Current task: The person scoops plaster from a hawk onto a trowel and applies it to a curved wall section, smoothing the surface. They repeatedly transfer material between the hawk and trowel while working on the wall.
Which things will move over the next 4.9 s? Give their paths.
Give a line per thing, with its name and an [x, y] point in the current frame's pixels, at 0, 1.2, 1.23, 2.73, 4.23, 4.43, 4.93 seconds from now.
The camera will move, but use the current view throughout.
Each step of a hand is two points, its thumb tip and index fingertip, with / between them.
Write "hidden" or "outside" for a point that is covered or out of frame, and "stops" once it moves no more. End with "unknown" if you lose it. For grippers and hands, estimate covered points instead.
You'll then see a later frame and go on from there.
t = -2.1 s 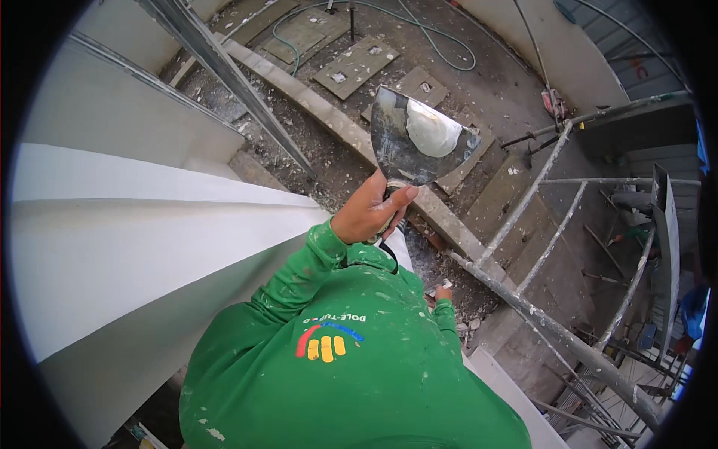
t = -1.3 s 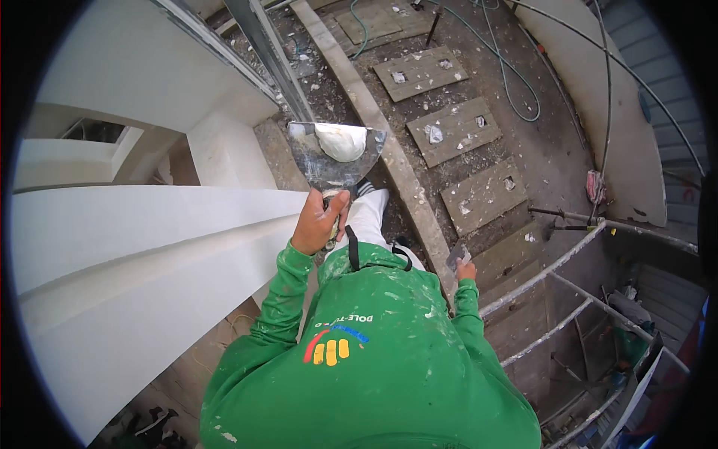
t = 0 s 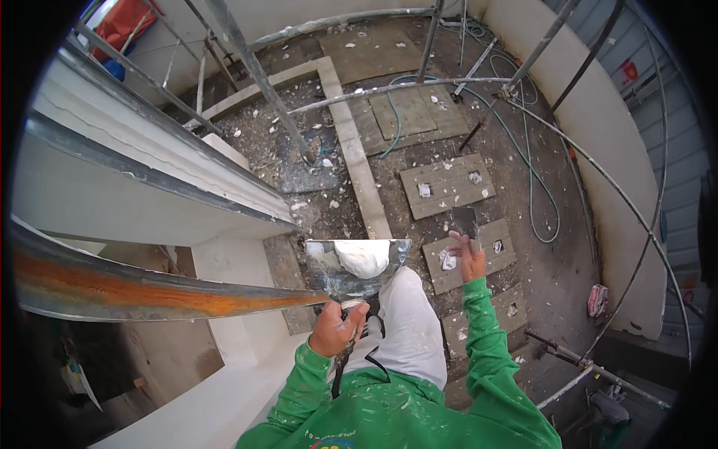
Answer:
wide rounded metal putty knife: [355, 272] [328, 128] [327, 130] [271, 165] [285, 212] stops
rectangular steel scraper with pale grip: [466, 226] outside outside hidden [280, 180] [274, 185] [263, 189]
left hand: [363, 308]/[362, 307] [337, 143]/[337, 147] [335, 145]/[336, 150] [289, 167]/[284, 167] [300, 203]/[288, 213] [300, 201]/[292, 211] [305, 205]/[289, 212]
right hand: [464, 235]/[454, 240] outside/[382, 6] outside/[385, 6] [401, 29]/[400, 22] [283, 179]/[280, 179] [277, 184]/[272, 184] [267, 188]/[261, 189]

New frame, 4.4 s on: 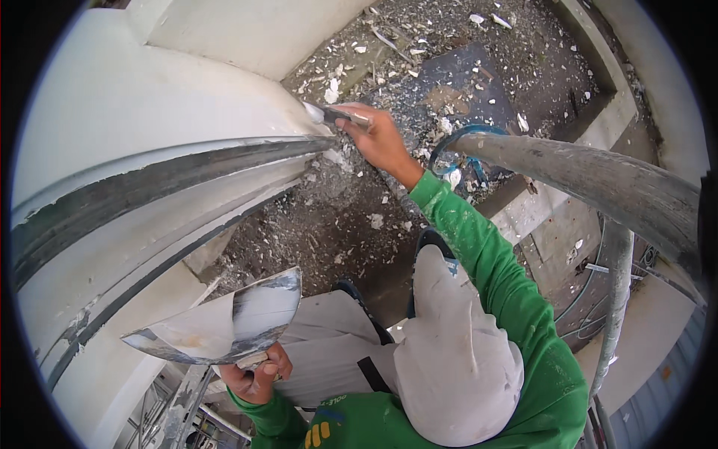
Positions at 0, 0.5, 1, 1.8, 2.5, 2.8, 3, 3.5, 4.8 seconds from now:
wide rounded metal putty knife: [228, 326] [231, 338] [220, 332] [249, 256] [192, 311] [186, 322] [188, 318] [183, 314] [189, 361]
rectangular steel scraper with pale grip: [333, 114] [297, 102] [321, 105] [332, 242] [318, 100] [318, 115] [352, 129] [345, 140] [327, 111]
left hand: [269, 361]/[241, 327] [271, 368]/[232, 334] [259, 367]/[213, 327] [298, 310]/[295, 298] [243, 343]/[218, 319] [240, 351]/[211, 329] [240, 350]/[211, 328] [237, 356]/[200, 327] [218, 396]/[208, 344]
right hand: [338, 122]/[332, 107] [306, 112]/[295, 96] [328, 115]/[313, 99] [361, 278]/[328, 272] [325, 105]/[317, 92] [325, 127]/[314, 113] [352, 137]/[343, 122] [348, 150]/[332, 133] [318, 103]/[329, 106]

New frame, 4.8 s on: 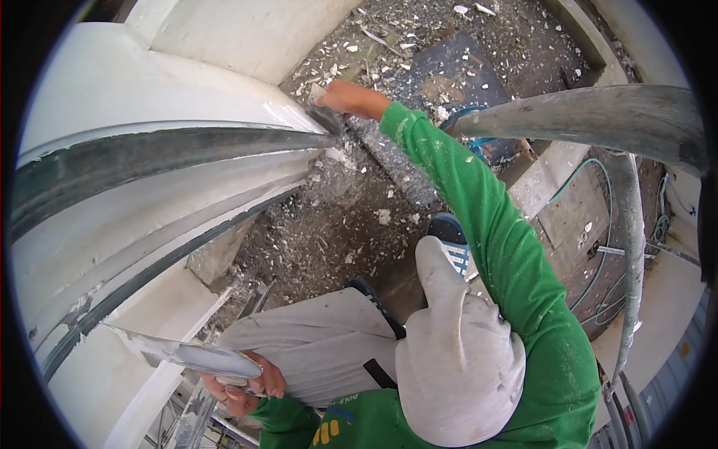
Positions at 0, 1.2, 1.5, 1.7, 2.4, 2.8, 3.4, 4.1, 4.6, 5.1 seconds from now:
wide rounded metal putty knife: [196, 358] [199, 362] [195, 362] [197, 370] [247, 321] [276, 296] [269, 329] outside outside [197, 448]
rectangular steel scraper with pale grip: [322, 112] [334, 104] [325, 110] [315, 113] [193, 50] [360, 247] outside [382, 116] [325, 92] [309, 111]
left hand: [227, 393]/[215, 340] [226, 397]/[226, 344] [227, 398]/[219, 346] [234, 402]/[208, 343] [260, 369]/[262, 308] [243, 365]/[270, 318] [245, 327]/[212, 348] outside outside outside/[214, 443]
right hand: [313, 105]/[323, 108] [331, 98]/[338, 100] [321, 106]/[326, 107] [301, 107]/[306, 106] [223, 49]/[231, 37] [398, 247]/[336, 211] unknown

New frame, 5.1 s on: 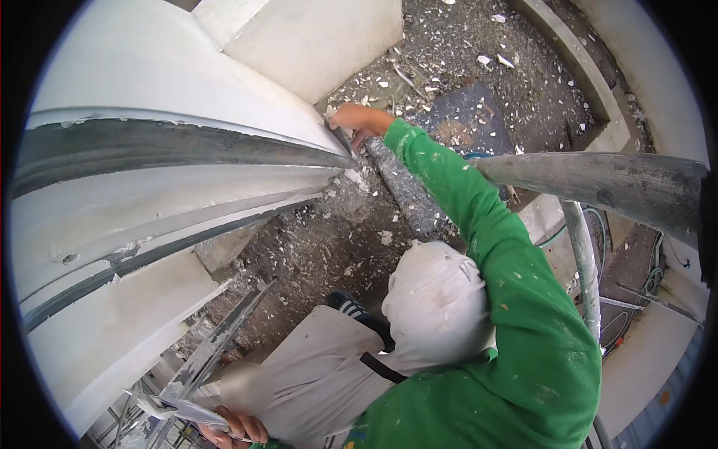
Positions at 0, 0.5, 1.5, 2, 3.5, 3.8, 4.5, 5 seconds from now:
wide rounded metal putty knife: [185, 410] [169, 392] [182, 410] [173, 381] [211, 319] [276, 314] [226, 289] [160, 347]
rectangular steel scraper with pale grip: [340, 134] [278, 101] [346, 137] [279, 114] [329, 230] [332, 352] [374, 221] [356, 189]
left hand: [213, 435]/[204, 406] [207, 423]/[196, 397] [210, 431]/[189, 398] [204, 408]/[195, 383] [229, 336]/[210, 327] [263, 321]/[246, 312] [278, 361]/[279, 333] [217, 383]/[203, 363]
right hand: [329, 123]/[335, 122] [248, 87]/[271, 87] [335, 127]/[338, 129] [253, 90]/[271, 82] [340, 197]/[327, 199] [345, 315]/[310, 301] [397, 282]/[347, 282] [384, 205]/[357, 196]

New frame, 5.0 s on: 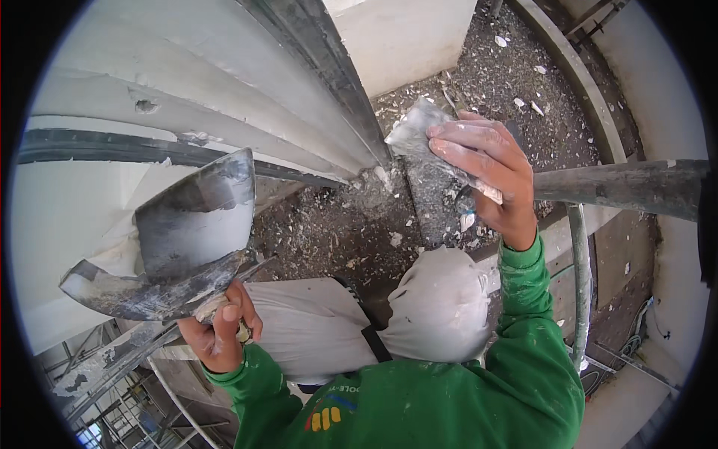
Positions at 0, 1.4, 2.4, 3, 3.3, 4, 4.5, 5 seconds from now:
wide rounded metal putty knife: [179, 249] [215, 279] [200, 287] [206, 304] [209, 290] [232, 273] [330, 226] [221, 327]
rectangular steel scraper with pale grip: [435, 146] [403, 130] [397, 115] [387, 140] [377, 115] outside [428, 163] [404, 135]
left hand: [231, 304]/[220, 282] [244, 321]/[236, 314] [228, 325]/[221, 309] [233, 341]/[218, 314] [237, 332]/[228, 317] [253, 325]/[247, 289] [288, 306]/[317, 250] [242, 363]/[235, 345]
right hand: [451, 165]/[436, 150] [401, 126]/[406, 126] [394, 112]/[397, 111] [380, 127]/[380, 128] [372, 97]/[373, 104] outside [472, 176]/[449, 143] [404, 126]/[407, 123]

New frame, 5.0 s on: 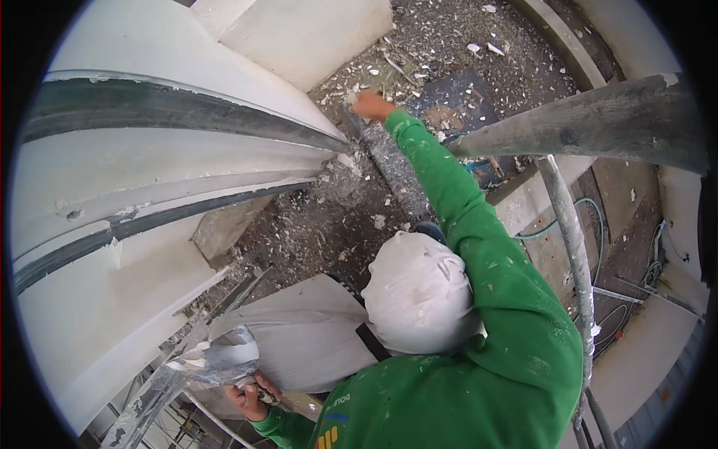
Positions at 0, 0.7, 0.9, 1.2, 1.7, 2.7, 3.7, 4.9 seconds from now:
wide rounded metal putty knife: [221, 358] [207, 376] [206, 372] [204, 355] [205, 344] [170, 367] [186, 368] [179, 328]
rectangular steel scraper with pale grip: [355, 117] [333, 121] [316, 115] [284, 97] [158, 58] [369, 103] [335, 128] [111, 46]
left hand: [245, 386]/[238, 370] [238, 399]/[243, 393] [237, 396]/[235, 387] [232, 383]/[219, 365] [232, 373]/[221, 354] [202, 392]/[194, 362] [214, 394]/[223, 382] [205, 362]/[208, 353]
right hand: [352, 107]/[356, 103] [319, 114]/[320, 111] [306, 101]/[310, 100] [270, 78]/[277, 77] [128, 30]/[150, 36] [373, 103]/[367, 98] [325, 119]/[326, 116] unknown

